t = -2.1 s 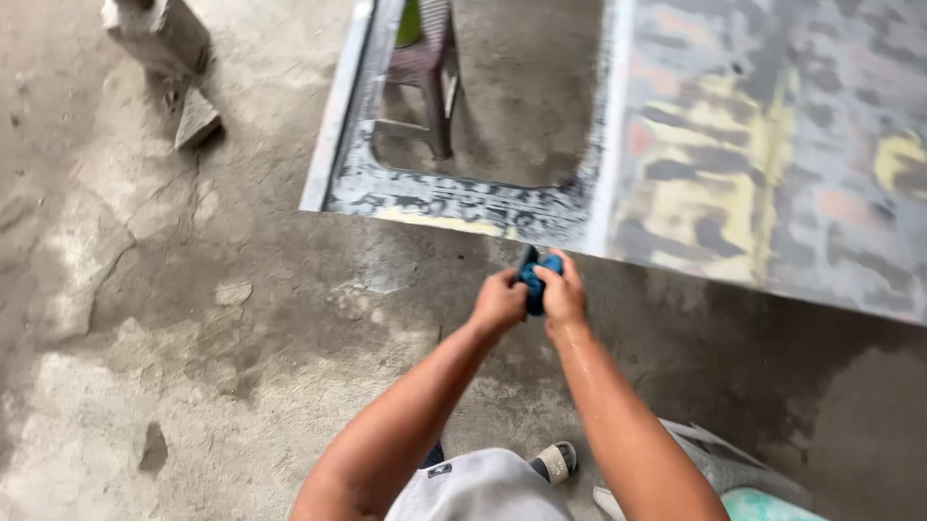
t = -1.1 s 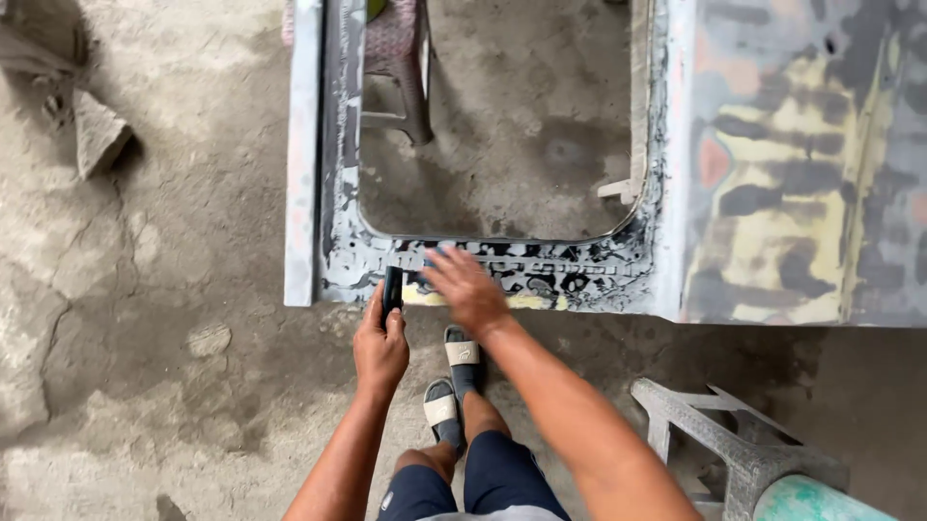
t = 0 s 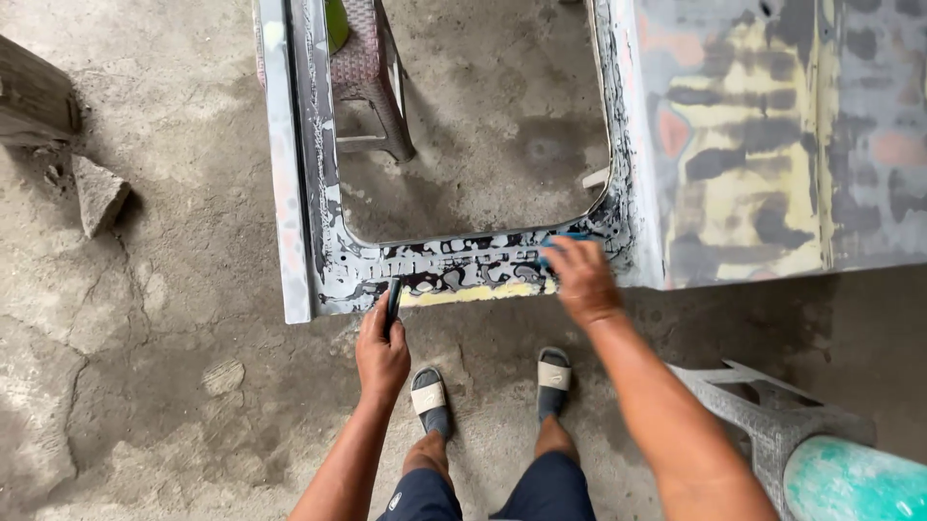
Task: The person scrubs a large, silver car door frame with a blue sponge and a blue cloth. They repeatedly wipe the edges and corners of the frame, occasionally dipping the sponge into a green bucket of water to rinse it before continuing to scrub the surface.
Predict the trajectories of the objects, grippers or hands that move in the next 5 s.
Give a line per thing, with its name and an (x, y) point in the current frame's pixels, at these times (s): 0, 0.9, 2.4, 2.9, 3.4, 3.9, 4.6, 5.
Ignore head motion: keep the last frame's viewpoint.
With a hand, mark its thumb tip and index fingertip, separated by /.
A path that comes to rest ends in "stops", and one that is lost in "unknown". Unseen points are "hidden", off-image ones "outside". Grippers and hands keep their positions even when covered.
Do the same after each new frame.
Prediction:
dark blue-gray sanding sponge: (392, 304) (493, 237) (491, 257) (477, 252) (471, 251) (613, 251) (454, 252) (436, 249)
blue cloth: (565, 246) (613, 182) (615, 190) (614, 188) (612, 190) (616, 187) (596, 247) (564, 236)
left hand: (395, 321)/(386, 292) (507, 263)/(496, 235) (520, 260)/(476, 236) (499, 261)/(453, 242) (486, 269)/(466, 247) (609, 283)/(613, 260) (467, 281)/(463, 254) (450, 277)/(440, 253)
right hand: (573, 267)/(546, 251) (616, 202)/(611, 180) (613, 201)/(609, 182) (612, 200)/(608, 181) (613, 200)/(608, 181) (614, 199)/(610, 181) (581, 250)/(597, 245) (542, 229)/(531, 227)

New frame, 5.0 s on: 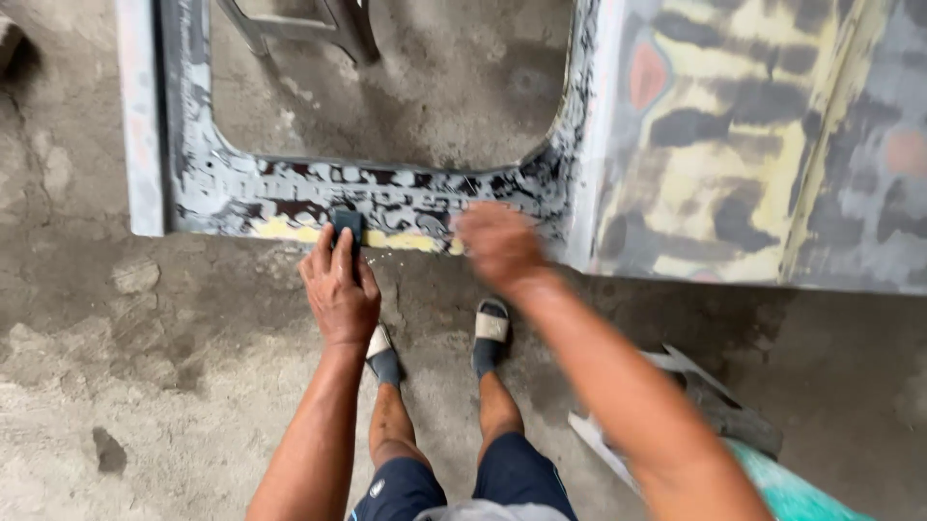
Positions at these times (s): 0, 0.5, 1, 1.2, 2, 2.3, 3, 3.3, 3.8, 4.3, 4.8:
dark blue-gray sanding sponge: (346, 230) (363, 237) (320, 234) (436, 252) (412, 209) (338, 207) (245, 242) (137, 265) (117, 269) (186, 226) (292, 240)
blue cloth: (502, 236) (457, 213) (452, 211) (442, 210) (454, 204) (454, 203) (401, 200) (181, 194) (261, 188) (332, 194) (342, 198)
left hand: (361, 265)/(350, 236) (365, 270)/(360, 242) (349, 261)/(346, 236) (428, 289)/(433, 259) (412, 242)/(407, 215) (348, 235)/(335, 207) (259, 275)/(245, 244) (165, 281)/(140, 259) (133, 286)/(111, 261) (202, 268)/(195, 239) (292, 277)/(286, 246)
right hand: (472, 226)/(459, 222) (465, 215)/(452, 206) (447, 220)/(445, 196) (434, 214)/(437, 186) (450, 206)/(457, 187) (451, 207)/(458, 187) (399, 196)/(402, 185) (177, 207)/(174, 188) (263, 198)/(257, 165) (339, 213)/(315, 184) (344, 210)/(339, 181)

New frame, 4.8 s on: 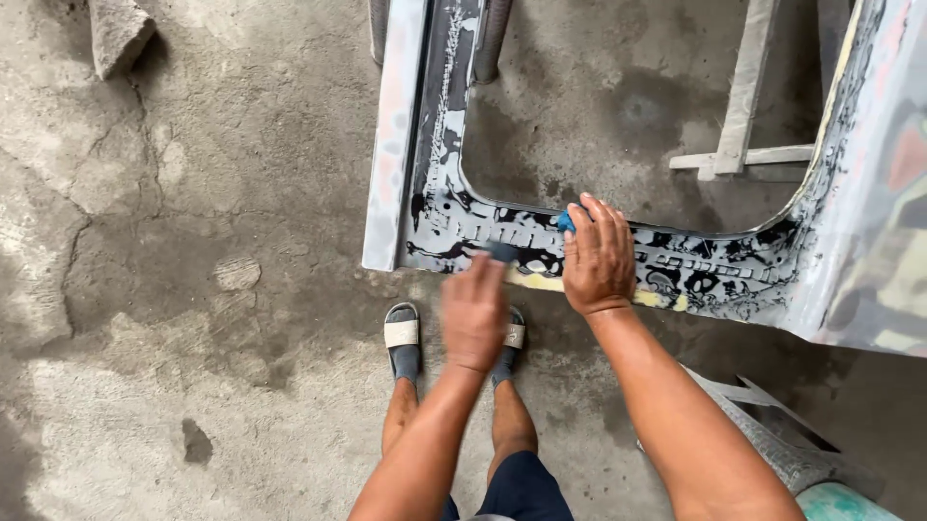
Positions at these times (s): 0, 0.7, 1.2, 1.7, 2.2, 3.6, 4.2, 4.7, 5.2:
dark blue-gray sanding sponge: (500, 256) (427, 243) (360, 265) (353, 253) (394, 233) (405, 150) (408, 163) (401, 159) (411, 31)
blue cloth: (572, 221) (576, 216) (427, 170) (405, 263) (433, 94) (441, 136) stops
left hand: (496, 292)/(496, 262) (430, 272)/(427, 246) (374, 284)/(361, 260) (359, 273)/(348, 247) (391, 273)/(389, 236) (403, 190)/(407, 148) (406, 203)/(406, 165) (398, 203)/(400, 163) (408, 71)/(410, 26)
right hand: (570, 233)/(574, 205) (570, 229)/(573, 202) (415, 198)/(415, 159) (424, 284)/(395, 277) (442, 97)/(433, 55) (444, 145)/(453, 102) stops

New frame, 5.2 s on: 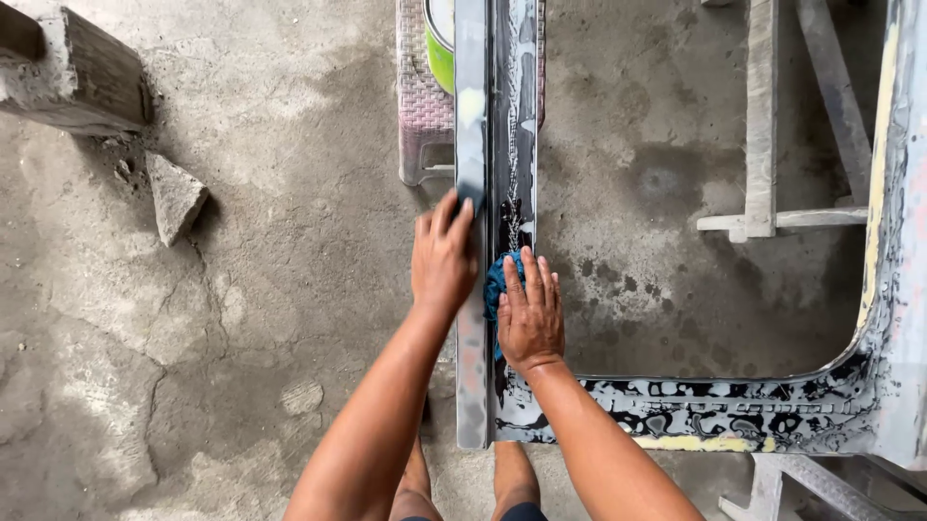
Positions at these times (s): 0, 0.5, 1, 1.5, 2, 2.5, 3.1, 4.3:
dark blue-gray sanding sponge: (468, 200) (472, 247) (461, 278) (460, 229) (466, 185) (474, 193) (460, 170) (471, 150)
blue cloth: (505, 282) (510, 286) (490, 350) (481, 287) (489, 274) (508, 188) (504, 123) (501, 103)
left hand: (468, 232)/(468, 198) (460, 286)/(468, 250) (425, 302)/(453, 283) (424, 251)/(453, 233) (439, 218)/(459, 191) (469, 231)/(476, 197) (459, 210)/(461, 175) (472, 190)/(469, 151)
right hand: (506, 295)/(509, 256) (505, 302)/(515, 263) (458, 361)/(489, 335) (443, 289)/(490, 267) (452, 298)/(481, 256) (509, 202)/(518, 156) (501, 141)/(513, 100) (501, 122)/(507, 80)

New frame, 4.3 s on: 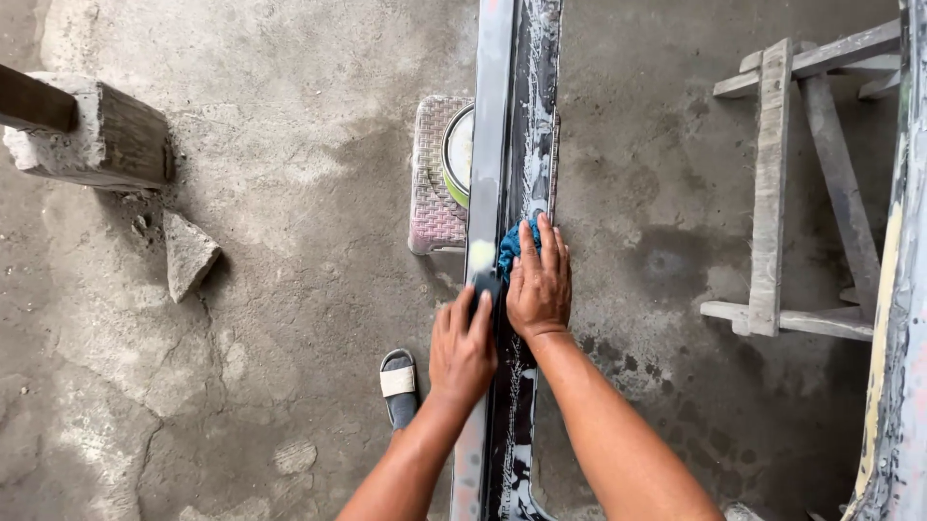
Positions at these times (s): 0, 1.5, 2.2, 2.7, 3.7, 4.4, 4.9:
dark blue-gray sanding sponge: (487, 289) (491, 287) (486, 269) (482, 288) (487, 292) (487, 276) (490, 292)
left hand: (486, 329)/(485, 293) (483, 333)/(489, 295) (484, 309)/(485, 272) (485, 323)/(481, 290) (484, 336)/(486, 297) (484, 315)/(487, 278) (481, 333)/(486, 297)

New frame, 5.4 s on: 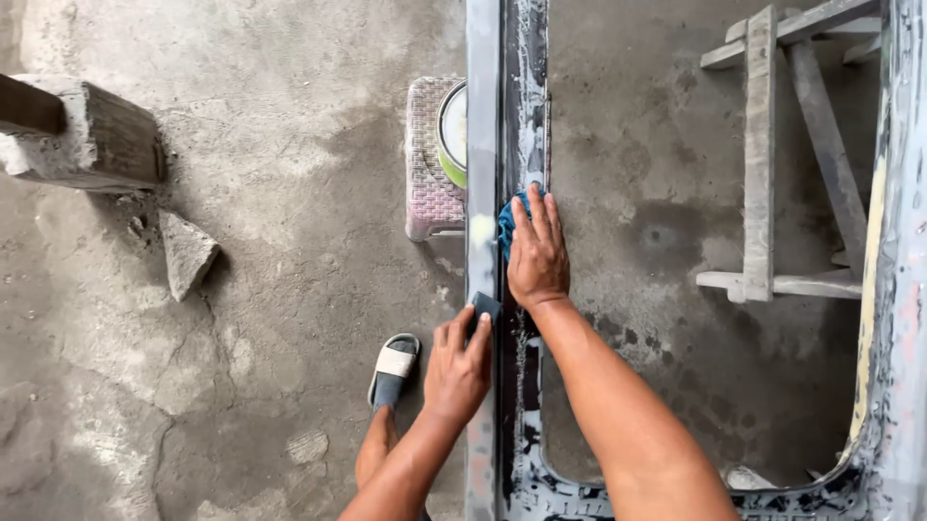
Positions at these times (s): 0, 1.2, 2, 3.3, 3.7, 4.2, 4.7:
dark blue-gray sanding sponge: (484, 310) (423, 252) (463, 116) outside outside outside outside
blue cloth: (516, 219) (490, 274) (519, 83) (483, 19) outside stops
left hand: (482, 350)/(485, 317) (415, 275)/(416, 243) (452, 148)/(456, 115) outside outside outside outside
right hand: (519, 233)/(517, 200) (452, 294)/(483, 252) (474, 132)/(498, 74) (437, 62)/(480, 56) outside outside outside

